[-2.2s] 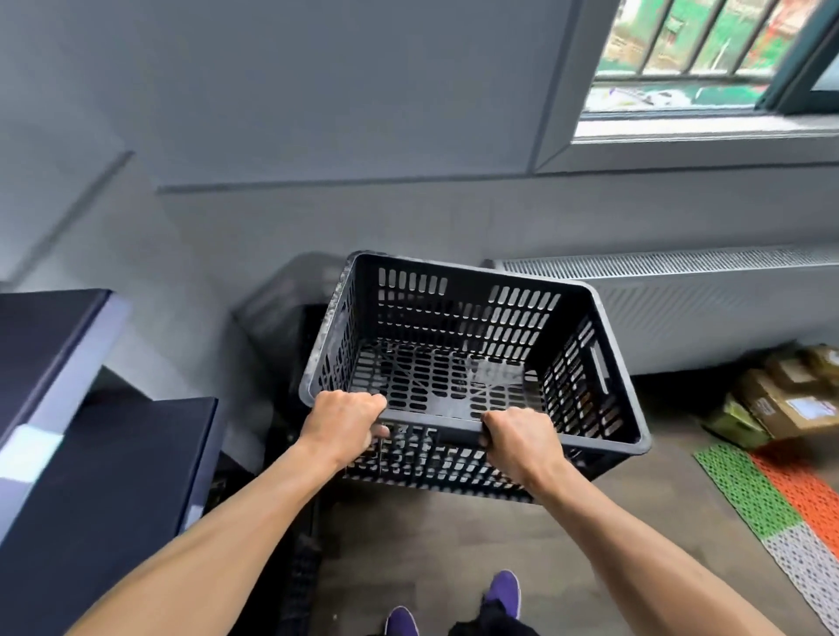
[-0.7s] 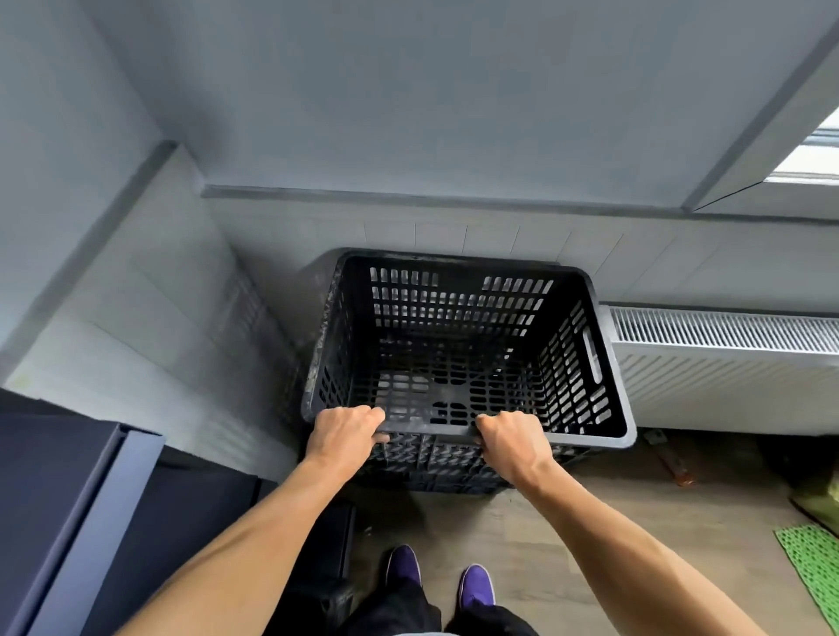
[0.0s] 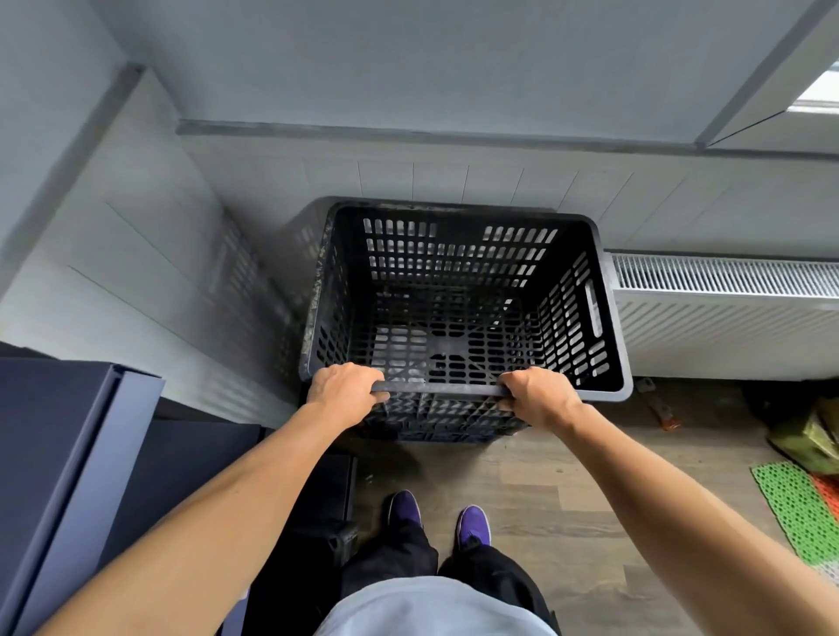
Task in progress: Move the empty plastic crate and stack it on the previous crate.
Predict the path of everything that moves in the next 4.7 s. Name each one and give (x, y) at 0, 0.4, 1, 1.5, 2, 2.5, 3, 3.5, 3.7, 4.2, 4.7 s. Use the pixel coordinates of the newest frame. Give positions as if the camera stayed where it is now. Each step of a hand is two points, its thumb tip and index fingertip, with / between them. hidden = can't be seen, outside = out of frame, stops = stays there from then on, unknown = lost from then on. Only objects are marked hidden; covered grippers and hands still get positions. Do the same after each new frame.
left hand: (387, 383)/(376, 385) (385, 380)/(379, 375) (388, 378)/(379, 370) (388, 374)/(370, 367) (387, 370)/(369, 363) (391, 377)/(374, 371) (391, 382)/(372, 380) (386, 375)/(374, 367) (386, 376)/(376, 364) (390, 382)/(370, 376) (389, 385)/(374, 380)
right hand: (496, 400)/(505, 388) (529, 396)/(535, 385) (539, 386)/(536, 373) (549, 379)/(543, 363) (539, 381)/(537, 369) (537, 388)/(543, 375) (533, 386)/(540, 376) (531, 382)/(535, 378) (531, 383)/(535, 379) stops

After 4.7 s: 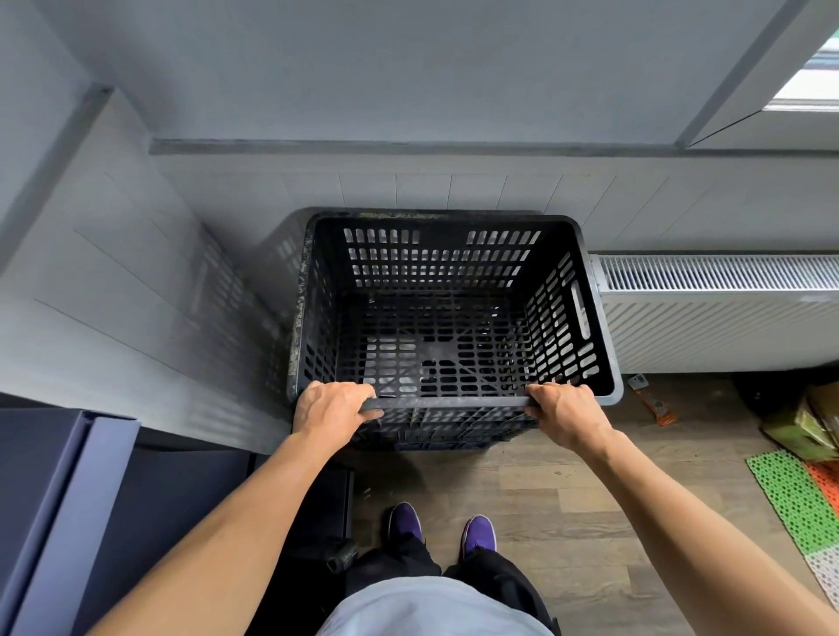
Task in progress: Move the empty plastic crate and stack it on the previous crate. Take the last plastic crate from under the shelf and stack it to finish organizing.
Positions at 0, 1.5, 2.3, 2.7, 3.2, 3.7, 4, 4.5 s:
black crate with rounded rim: (446, 328) (445, 322) (460, 319) stops
black crate with round emblem and corner posts: (308, 584) (308, 584) (308, 584) (308, 584) (308, 584) (308, 584) (253, 612) (263, 598)
left hand: (381, 404)/(366, 398) (417, 451)/(400, 406) outside outside outside outside outside outside
right hand: (527, 398)/(532, 395) (525, 425)/(512, 385) outside/(437, 613) outside outside outside outside outside

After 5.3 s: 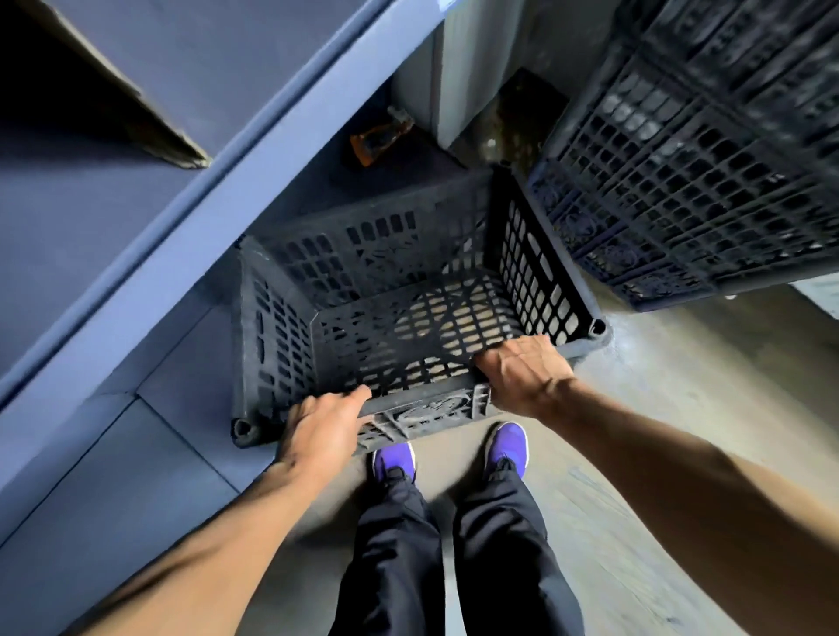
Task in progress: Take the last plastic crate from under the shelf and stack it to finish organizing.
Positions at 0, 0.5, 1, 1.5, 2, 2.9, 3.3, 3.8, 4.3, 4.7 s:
black crate with round emblem and corner posts: (409, 321) (631, 418) hidden hidden hidden hidden hidden hidden hidden hidden
left hand: (367, 409)/(365, 392) (463, 439)/(461, 443) (652, 531)/(724, 526) unknown
right hand: (491, 372)/(484, 368) (645, 494)/(651, 488) outside unknown

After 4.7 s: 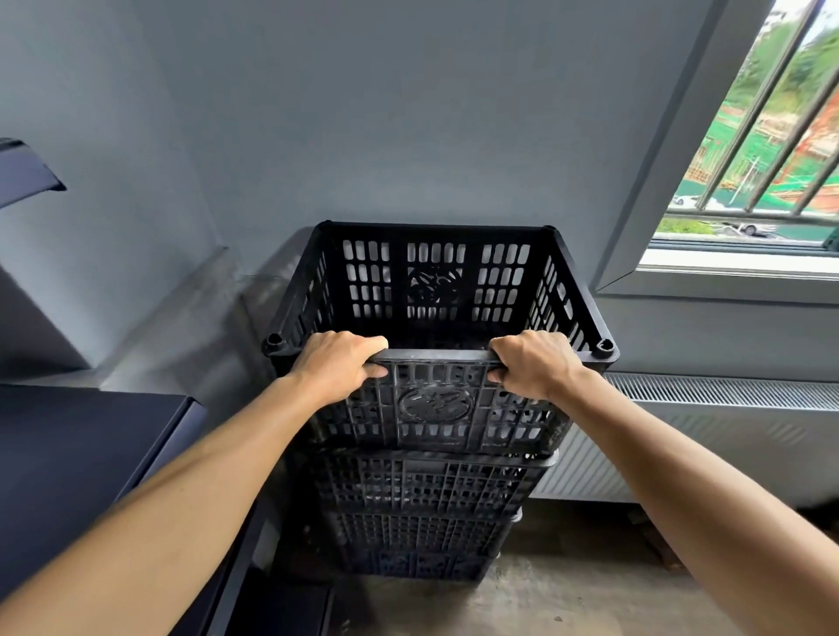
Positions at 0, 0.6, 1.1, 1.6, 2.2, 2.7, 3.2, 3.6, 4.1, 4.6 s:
left hand: (388, 363)/(373, 354) (386, 358)/(372, 348) (384, 355)/(374, 348) (388, 365)/(373, 343) (386, 374)/(373, 343) (374, 356)/(354, 342) (368, 360)/(343, 344) (362, 324)/(348, 330) (336, 288)/(315, 245) (314, 278)/(304, 244)
right hand: (489, 368)/(503, 358) (494, 367)/(508, 365) (492, 371)/(508, 362) (490, 375)/(506, 367) (494, 371)/(506, 363) (518, 375)/(532, 364) (515, 381)/(541, 370) (485, 335)/(506, 362) (453, 281)/(448, 262) (469, 261)/(460, 223)

